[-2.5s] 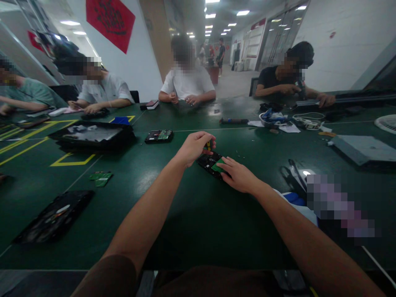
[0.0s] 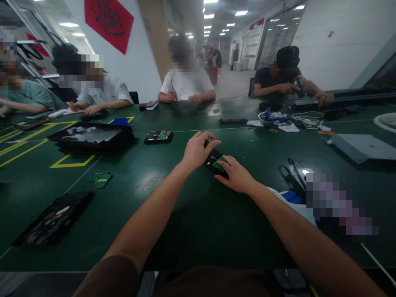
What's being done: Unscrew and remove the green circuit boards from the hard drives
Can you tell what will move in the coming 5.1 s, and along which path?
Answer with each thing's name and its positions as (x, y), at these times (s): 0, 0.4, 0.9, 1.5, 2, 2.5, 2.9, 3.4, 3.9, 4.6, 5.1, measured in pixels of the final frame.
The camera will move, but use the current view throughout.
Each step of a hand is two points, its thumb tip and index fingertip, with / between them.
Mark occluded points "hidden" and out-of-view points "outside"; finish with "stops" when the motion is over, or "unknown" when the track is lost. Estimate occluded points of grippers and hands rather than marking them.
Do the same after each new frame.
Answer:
left hand: (219, 141)/(216, 139) (214, 135)/(220, 141) (220, 139)/(218, 140) (216, 134)/(220, 139) (220, 140)/(222, 142) (221, 139)/(219, 142) (216, 135)/(221, 139) (218, 137)/(216, 141) (218, 136)/(217, 140) (218, 137)/(215, 140) (213, 137)/(217, 139)
right hand: (217, 176)/(218, 162) (216, 176)/(218, 162) (216, 176)/(218, 162) (220, 171)/(218, 162) stops

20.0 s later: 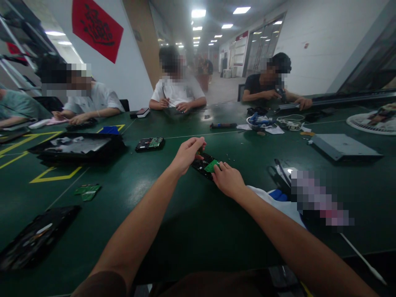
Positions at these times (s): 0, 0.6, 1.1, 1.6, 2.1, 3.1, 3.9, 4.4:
green and yellow screwdriver: (201, 151) (200, 151) (207, 151) (225, 141) (233, 148) (232, 154) (238, 140) (225, 122)
left hand: (204, 139)/(206, 144) (205, 139)/(208, 140) (207, 136)/(210, 139) (220, 167)/(206, 155) (217, 181)/(206, 159) (207, 175)/(191, 164) (202, 178)/(199, 160) (203, 179)/(203, 160)
right hand: (212, 172)/(215, 168) (213, 173)/(217, 169) (214, 160)/(211, 152) (222, 148)/(226, 144) (228, 149)/(231, 142) (228, 156)/(229, 149) (232, 140)/(233, 137) (219, 123)/(222, 120)

